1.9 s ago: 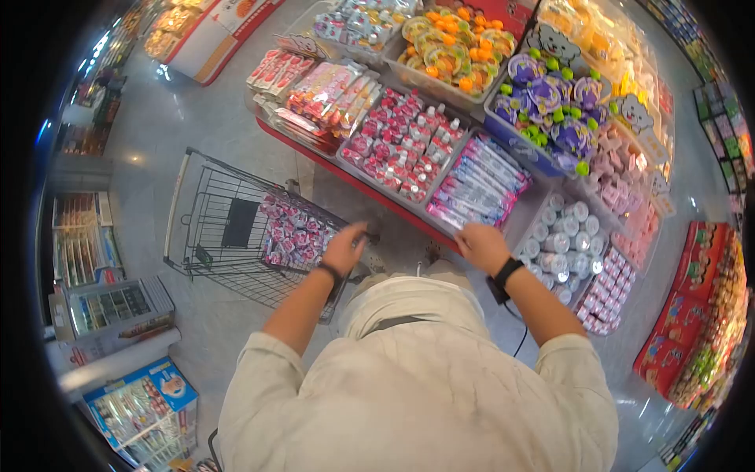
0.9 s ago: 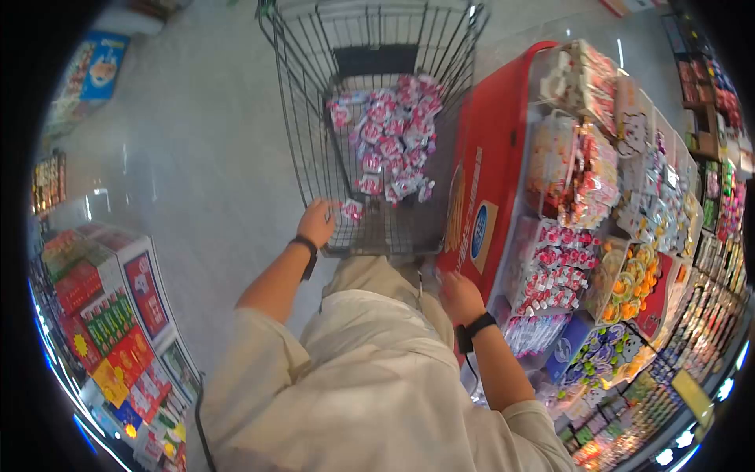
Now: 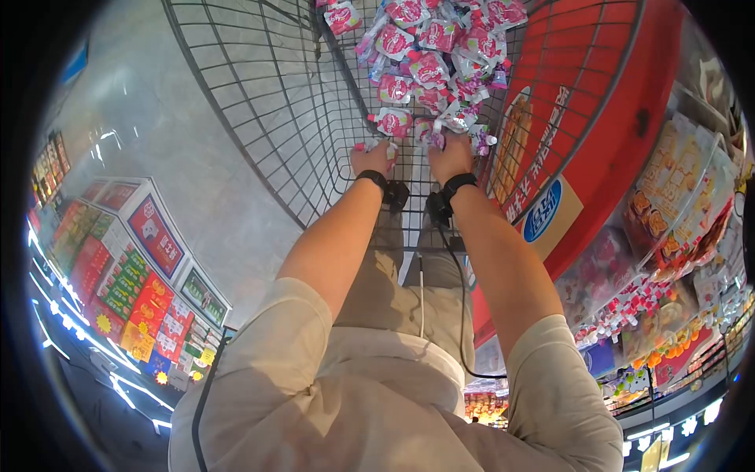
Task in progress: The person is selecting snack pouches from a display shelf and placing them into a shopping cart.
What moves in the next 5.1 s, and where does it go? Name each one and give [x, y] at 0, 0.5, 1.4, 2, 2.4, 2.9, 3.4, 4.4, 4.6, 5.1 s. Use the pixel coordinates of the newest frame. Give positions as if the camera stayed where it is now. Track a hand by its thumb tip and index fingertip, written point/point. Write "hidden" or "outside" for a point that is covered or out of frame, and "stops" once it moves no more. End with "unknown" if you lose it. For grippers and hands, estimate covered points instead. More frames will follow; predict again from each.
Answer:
pink and white spouted pouch with pink cap: [374, 149] [426, 170] [299, 208] [315, 206] [339, 218] [357, 272] [542, 361] [596, 422] [593, 423] [534, 418]
pink and white spouted pouch with white cap: hidden hidden hidden hidden [444, 100] [440, 109] [559, 328] [590, 375] [615, 379] [559, 377]
left hand: [387, 142]/[360, 147] [414, 151]/[424, 141] [297, 209]/[301, 187] [321, 216]/[321, 191] [349, 229]/[349, 202] [367, 281]/[365, 255] [532, 373]/[561, 319] [600, 411]/[600, 393] [597, 411]/[596, 394] [528, 405]/[527, 378]
right hand: [431, 148]/[441, 136] [442, 207]/[460, 162] [444, 75]/[480, 70] [432, 76]/[462, 69] [437, 108]/[469, 95] [434, 124]/[432, 118] [569, 351]/[566, 344] [600, 377]/[594, 371] [629, 373]/[627, 367] [589, 381]/[582, 368]

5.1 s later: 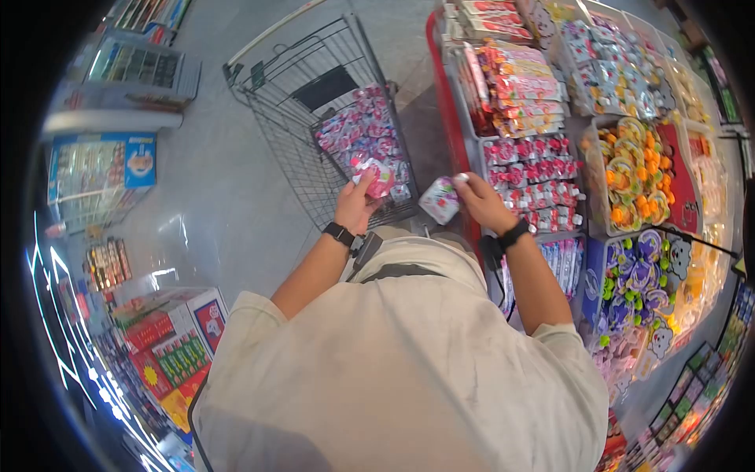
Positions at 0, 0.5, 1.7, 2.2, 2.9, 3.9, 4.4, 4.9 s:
pink and white spouted pouch with pink cap: [374, 176] [309, 219] [310, 205] [400, 180] [511, 163] [498, 179] [567, 146] [564, 146]
pink and white spouted pouch with white cap: [440, 201] [384, 190] hidden hidden hidden hidden hidden hidden
pink and white spouted pouch with pink cap: hidden hidden [379, 150] [417, 183] [578, 156] [568, 143] stops
left hand: [369, 173]/[375, 175] [302, 215]/[308, 213] [308, 199]/[314, 200] [395, 186]/[409, 181] [508, 154]/[516, 153] [499, 181]/[504, 177] [562, 144]/[570, 140] [560, 146]/[568, 140]
right hand: [455, 184]/[452, 186] [425, 200]/[426, 193] [365, 159]/[380, 143] [407, 195]/[403, 177] [586, 155]/[587, 152] [574, 144]/[579, 146] [562, 209]/[569, 196] [548, 228]/[551, 219]

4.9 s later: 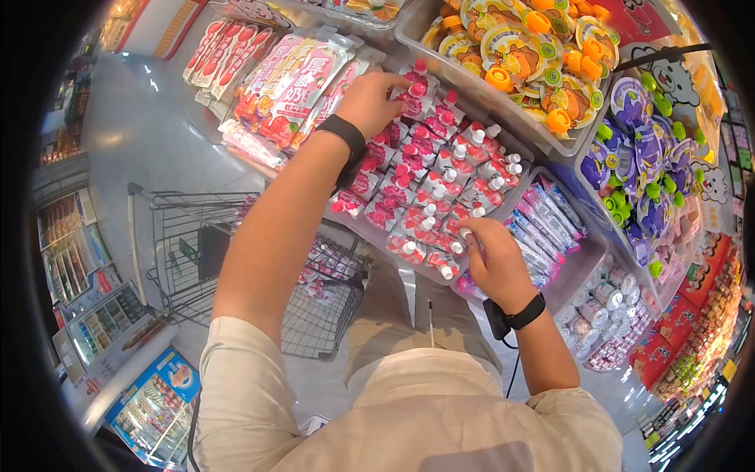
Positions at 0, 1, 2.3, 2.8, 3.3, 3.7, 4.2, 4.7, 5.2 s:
pink and white spouted pouch with pink cap: [408, 99] [400, 104] [333, 295] [353, 291] [368, 293] [357, 285] [366, 220] [389, 92] [403, 101]
left hand: [404, 107]/[406, 86] [396, 97]/[404, 87] [340, 308]/[320, 260] [341, 282]/[348, 277] [360, 284]/[364, 279] [350, 277]/[356, 274] [346, 202]/[359, 196] [386, 86]/[387, 77] [391, 97]/[401, 86]

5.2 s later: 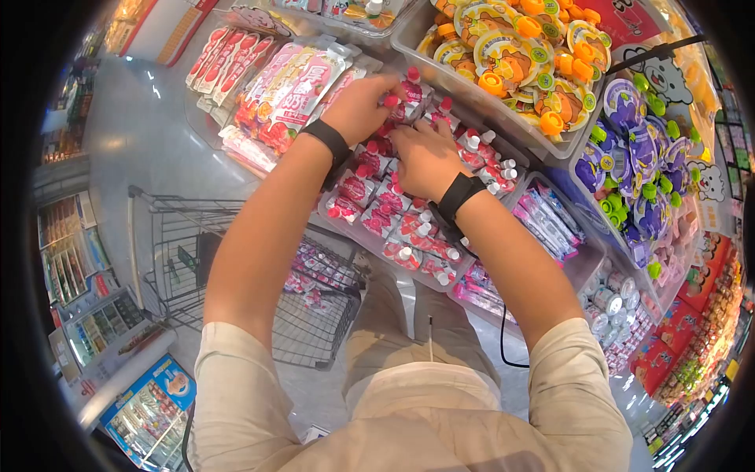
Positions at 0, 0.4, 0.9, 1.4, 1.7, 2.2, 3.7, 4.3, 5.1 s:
pink and white spouted pouch with pink cap: hidden hidden hidden [273, 288] [286, 284] [273, 300] [347, 104] [388, 131] [381, 130]
pink and white spouted pouch with pink cap: hidden hidden hidden hidden hidden [300, 281] [367, 168] [368, 193] [385, 215]
left hand: [387, 104]/[396, 93] [401, 108]/[409, 102] [266, 239]/[260, 234] [291, 310]/[294, 309] [295, 286]/[290, 290] [272, 296]/[273, 298] [349, 119]/[343, 92] [370, 136]/[390, 128] [365, 173]/[362, 140]
right hand: [405, 161]/[397, 139] [408, 175]/[406, 160] [347, 311]/[338, 301] [300, 306]/[302, 302] [305, 299]/[308, 288] [306, 284]/[302, 278] [373, 190]/[379, 144] [376, 213]/[379, 165] [376, 242]/[391, 183]

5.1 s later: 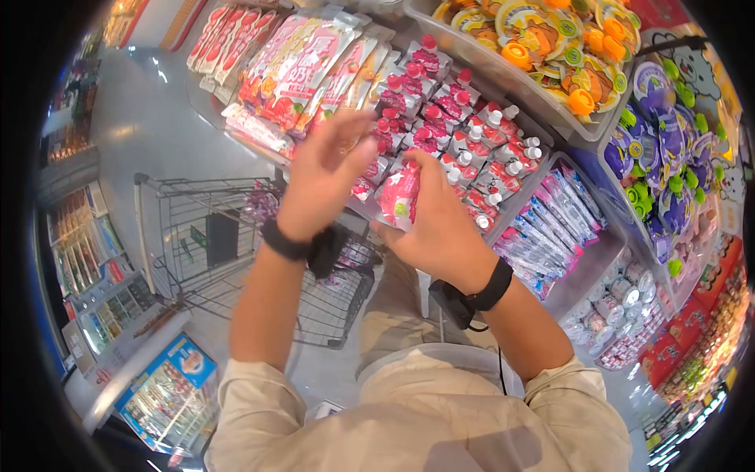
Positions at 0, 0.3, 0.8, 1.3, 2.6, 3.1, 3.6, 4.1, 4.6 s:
pink and white spouted pouch with pink cap: [399, 195] [338, 210] [353, 221] [373, 111] [395, 120] stops
left hand: [376, 150]/[373, 114] [333, 212]/[334, 186] [359, 239]/[352, 200] [361, 127]/[361, 110] [343, 215]/[343, 194] [328, 297]/[334, 292] [322, 288]/[327, 283] [343, 283]/[347, 278] [357, 276]/[361, 272]
right hand: [389, 225]/[406, 161] [342, 237]/[327, 177] [351, 208]/[347, 180] [371, 188]/[366, 142] [389, 172]/[385, 144] [403, 141]/[411, 108] [386, 118]/[403, 98] [395, 94]/[395, 78] [388, 125]/[396, 111]

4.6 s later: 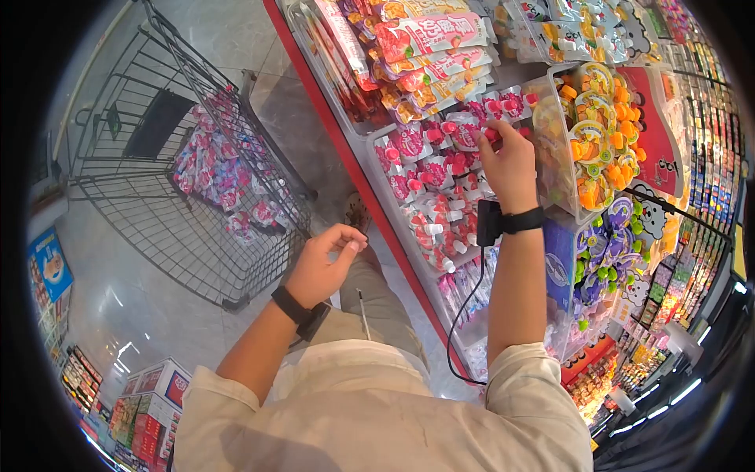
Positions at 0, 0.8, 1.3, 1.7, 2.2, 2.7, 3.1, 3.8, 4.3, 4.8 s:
pink and white spouted pouch with pink cap: hidden hidden hidden [263, 213] [263, 213] [262, 215] [257, 229] [283, 239] [312, 272] [354, 259]
pink and white spouted pouch with pink cap: hidden hidden hidden [231, 224] [243, 220] [241, 205] [237, 216] [261, 215] [262, 211] [219, 222]
left hand: [355, 244]/[360, 241] [351, 252]/[355, 250] [300, 244]/[303, 240] [230, 225]/[224, 225] [254, 221]/[236, 231] [239, 207]/[239, 209] [230, 232]/[227, 226] [263, 225]/[255, 219] [267, 220]/[243, 218] [235, 236]/[232, 234]
right hand: [481, 132]/[490, 127] [463, 112]/[471, 115] [423, 187]/[426, 166] [247, 275]/[242, 269] [249, 224]/[249, 215] [264, 215]/[262, 201] [261, 230]/[263, 225] [277, 255]/[279, 235] [309, 284]/[301, 263] [377, 281]/[387, 240]

